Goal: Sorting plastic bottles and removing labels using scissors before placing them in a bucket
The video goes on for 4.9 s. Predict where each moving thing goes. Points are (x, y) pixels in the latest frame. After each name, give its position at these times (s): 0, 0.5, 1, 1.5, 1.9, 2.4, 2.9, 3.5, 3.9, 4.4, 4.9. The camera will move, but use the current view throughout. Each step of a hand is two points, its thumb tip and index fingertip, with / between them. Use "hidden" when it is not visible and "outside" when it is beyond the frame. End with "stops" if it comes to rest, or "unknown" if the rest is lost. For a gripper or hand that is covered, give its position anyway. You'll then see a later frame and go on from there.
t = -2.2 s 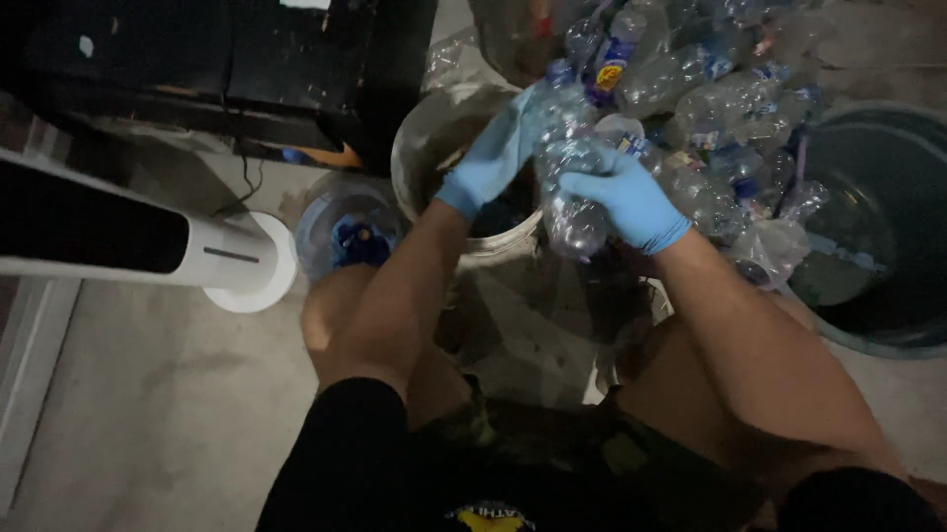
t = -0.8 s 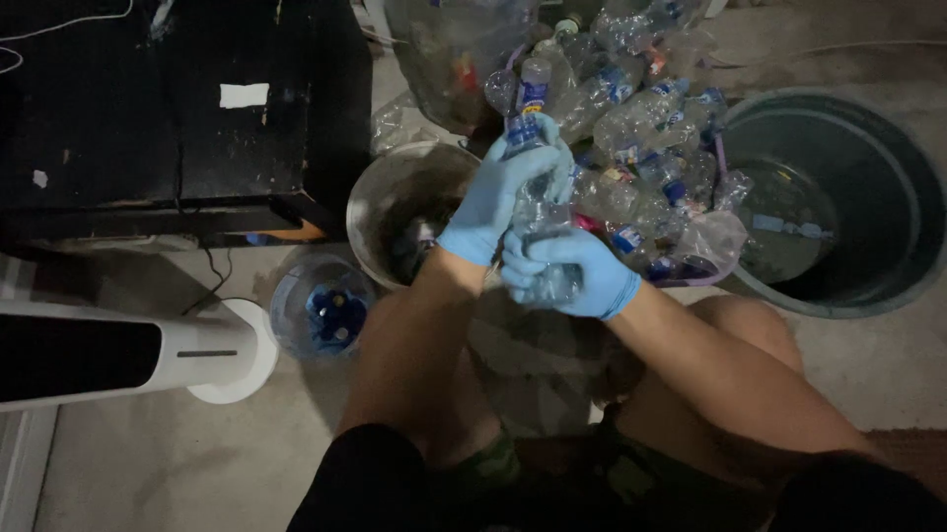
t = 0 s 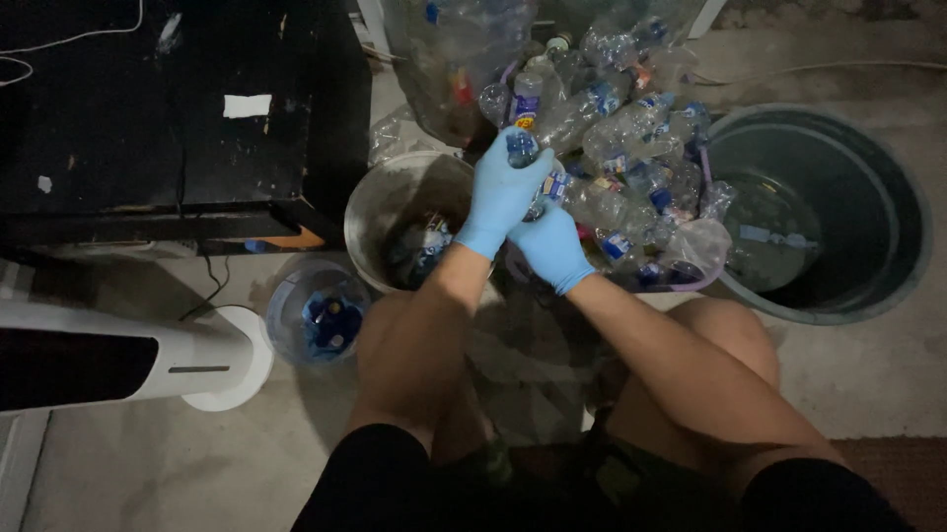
clear unlabeled plastic bottle: (531, 185) (520, 181) (511, 229) (514, 184) (521, 197) (519, 210) (537, 173) (820, 157) (799, 239) (742, 263) hidden
left hand: (556, 155)/(541, 149) (544, 140)/(526, 134) (488, 185)/(527, 161) (529, 139)/(523, 138) (535, 158)/(528, 158) (536, 159)/(525, 163) (548, 118)/(521, 117) (583, 216)/(589, 201) (587, 244)/(592, 228) (572, 252)/(577, 230) (566, 253)/(571, 239)
right hand: (505, 221)/(516, 214) (491, 218)/(508, 203) (524, 272)/(489, 287) (496, 222)/(499, 202) (516, 228)/(528, 214) (528, 238)/(536, 232) (536, 211)/(549, 197) (809, 182)/(804, 178) (767, 242)/(777, 240) (747, 266)/(751, 255) (747, 158)/(757, 148)

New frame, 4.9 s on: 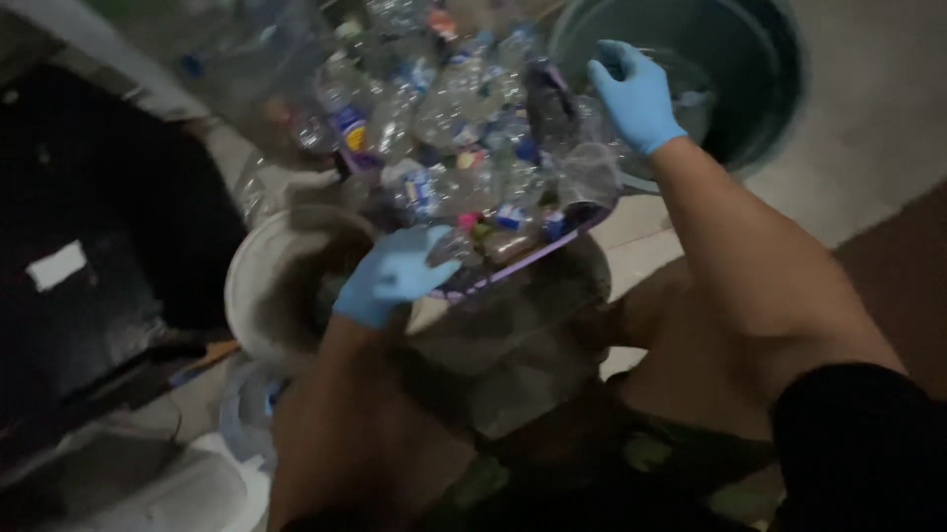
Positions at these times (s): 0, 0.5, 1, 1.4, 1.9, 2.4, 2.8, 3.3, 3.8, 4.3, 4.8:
clear plastic bottle with blue neck ring: (436, 189) (429, 186) (421, 189) (327, 250) (305, 243) (317, 229) (330, 225) (282, 244) (299, 236) (282, 239) (300, 234)
blue and yellow bottle label: (417, 189) (414, 187) (408, 189) (318, 239) (315, 232) (319, 215) (324, 215) (272, 218) (289, 211) (271, 213) (294, 211)
dark-handled scissors: (453, 285) (453, 285) (453, 285) (453, 285) (453, 285) (453, 285) (453, 285) (453, 285) (456, 265) (442, 235) (407, 263)
left hand: (457, 260)/(458, 240) (442, 286)/(424, 249) (398, 268)/(380, 239) (284, 222)/(280, 184) (289, 196)/(287, 200) (289, 182)/(292, 176) (282, 190)/(299, 162) (243, 216)/(269, 188) (283, 214)/(290, 183) (233, 204)/(258, 173) (250, 210)/(257, 176)
right hand: (592, 65)/(598, 47) (468, 209)/(452, 150) (452, 197)/(457, 176) (362, 317)/(366, 238) (357, 301)/(353, 256) (353, 283)/(355, 244) (362, 283)/(359, 216) (449, 287)/(470, 274) (472, 270)/(471, 271) (449, 260)/(419, 235) (401, 271)/(388, 274)

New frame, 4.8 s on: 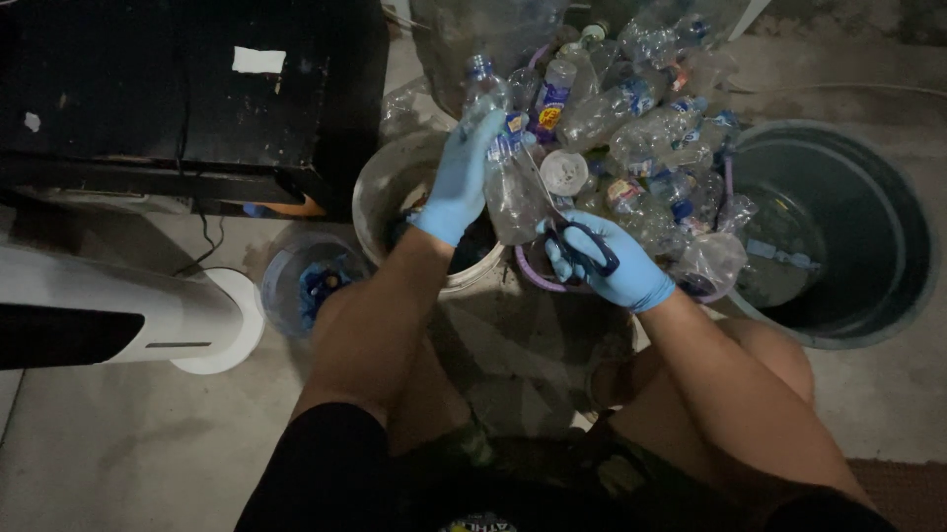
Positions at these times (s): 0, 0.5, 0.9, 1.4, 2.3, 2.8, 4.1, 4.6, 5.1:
clear plastic bottle with blue neck ring: (505, 155) (508, 158) (471, 137) (478, 150) (493, 158) (561, 190) (575, 178) (573, 175) (562, 175)
blue and yellow bottle label: (509, 136) (513, 138) (473, 120) (477, 129) (497, 140) (575, 174) (581, 161) (603, 158) (535, 153)
dark-handled scissors: (565, 229) (566, 227) (573, 214) (542, 263) (538, 271) stops
left hand: (498, 112)/(497, 93) (509, 111)/(500, 103) (459, 92)/(474, 89) (469, 103)/(474, 89) (491, 114)/(486, 97) (572, 163)/(556, 123) (533, 153)/(533, 153) (551, 157)/(553, 145) (546, 159)/(544, 145)
right hand: (568, 230)/(545, 228) (559, 232)/(554, 226) (570, 224)/(563, 215) (556, 265)/(554, 239) (531, 231)/(545, 229) (556, 198)/(558, 191) (586, 185)/(605, 150) (583, 187)/(592, 163) (563, 204)/(576, 159)

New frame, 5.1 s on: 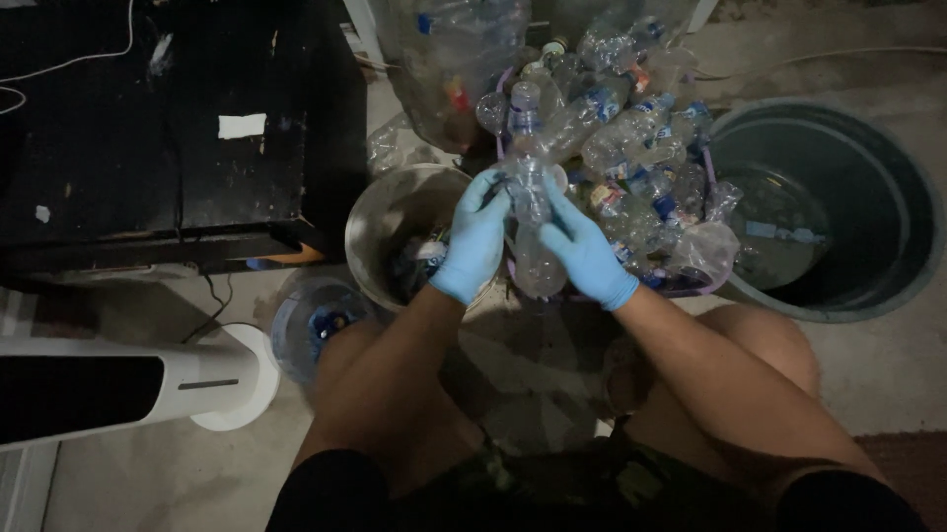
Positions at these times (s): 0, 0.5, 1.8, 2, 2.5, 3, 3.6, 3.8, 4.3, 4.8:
clear plastic bottle with blue neck ring: (534, 195) (540, 182) (567, 140) (542, 148) (507, 166) (484, 215) (523, 236) (530, 221) (523, 210) (520, 206)
blue and yellow bottle label: (506, 177) (511, 184) (433, 214) (433, 229) (437, 242) hidden hidden hidden hidden hidden
left hand: (518, 182)/(514, 169) (518, 183)/(503, 167) (435, 207)/(450, 199) (419, 230)/(443, 210) (441, 247)/(438, 241) (422, 183)/(484, 161) (474, 160)/(528, 134) (502, 160)/(536, 143) (544, 162)/(538, 153) (532, 163)/(519, 159)
right hand: (538, 224)/(544, 178) (533, 216)/(559, 166) (544, 196)/(593, 130) (522, 199)/(576, 132) (493, 218)/(536, 147) (501, 240)/(463, 224) (615, 252)/(491, 249) (570, 241)/(511, 258) (512, 243)/(508, 228) (508, 233)/(523, 230)

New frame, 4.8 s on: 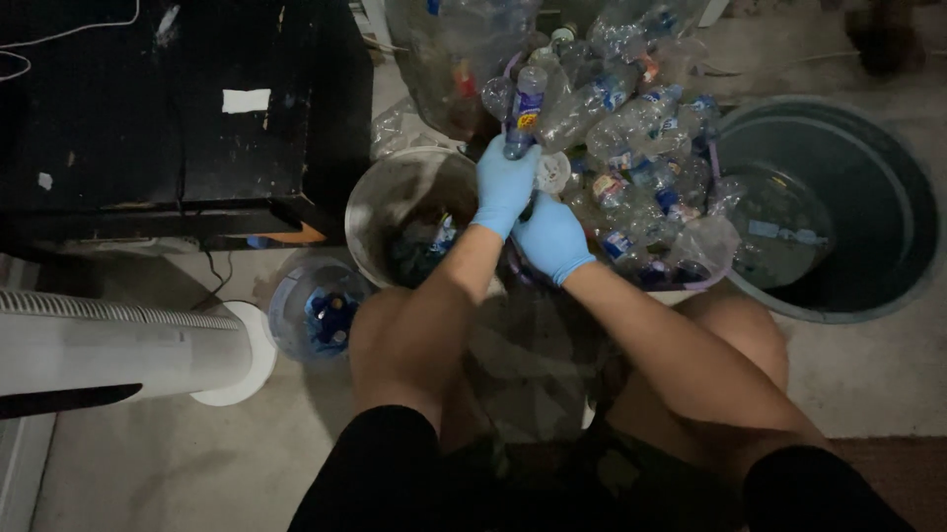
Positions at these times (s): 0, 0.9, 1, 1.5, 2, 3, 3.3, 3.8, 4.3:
clear plastic bottle with blue neck ring: (525, 192) (531, 158) (527, 151) (515, 174) (522, 176) (848, 186) (816, 253) (784, 273) hidden
left hand: (539, 149)/(526, 144) (538, 110)/(535, 113) (504, 95)/(529, 93) (529, 128)/(523, 130) (530, 117)/(517, 119) (517, 196)/(496, 197) (515, 198)/(490, 174) (511, 193)/(494, 164) (515, 195)/(506, 191)
right hand: (511, 218)/(526, 216) (511, 198)/(530, 196) (522, 187)/(535, 206) (509, 217)/(529, 207) (515, 217)/(529, 201) (836, 202)/(831, 218) (791, 268)/(787, 273) (767, 282)/(767, 288) (813, 191)/(817, 193)

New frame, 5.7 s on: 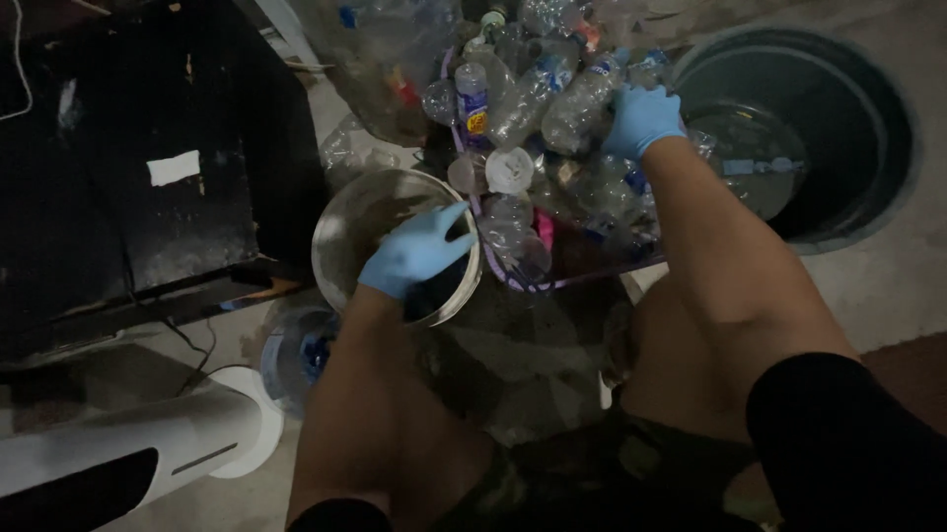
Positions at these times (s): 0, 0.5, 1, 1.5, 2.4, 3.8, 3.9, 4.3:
small bottle with blue-orange label: hidden (652, 170) (499, 175) (453, 178) (499, 165) (516, 157) (515, 158) (474, 179)
dark blue bottle cap: hidden hidden (433, 132) (404, 126) (434, 108) (413, 155) (401, 171) (307, 256)
left hand: (476, 232)/(471, 208) (491, 217)/(485, 189) (472, 135)/(474, 114) (448, 130)/(441, 126) (443, 138)/(430, 103) (430, 150)/(427, 143) (423, 168)/(416, 152) (332, 256)/(333, 245)
right hand: (599, 147)/(623, 98) (629, 191)/(640, 165) (503, 219)/(493, 189) (458, 229)/(458, 207) (497, 212)/(501, 187) (532, 202)/(522, 126) (532, 204)/(523, 132) (500, 212)/(479, 152)

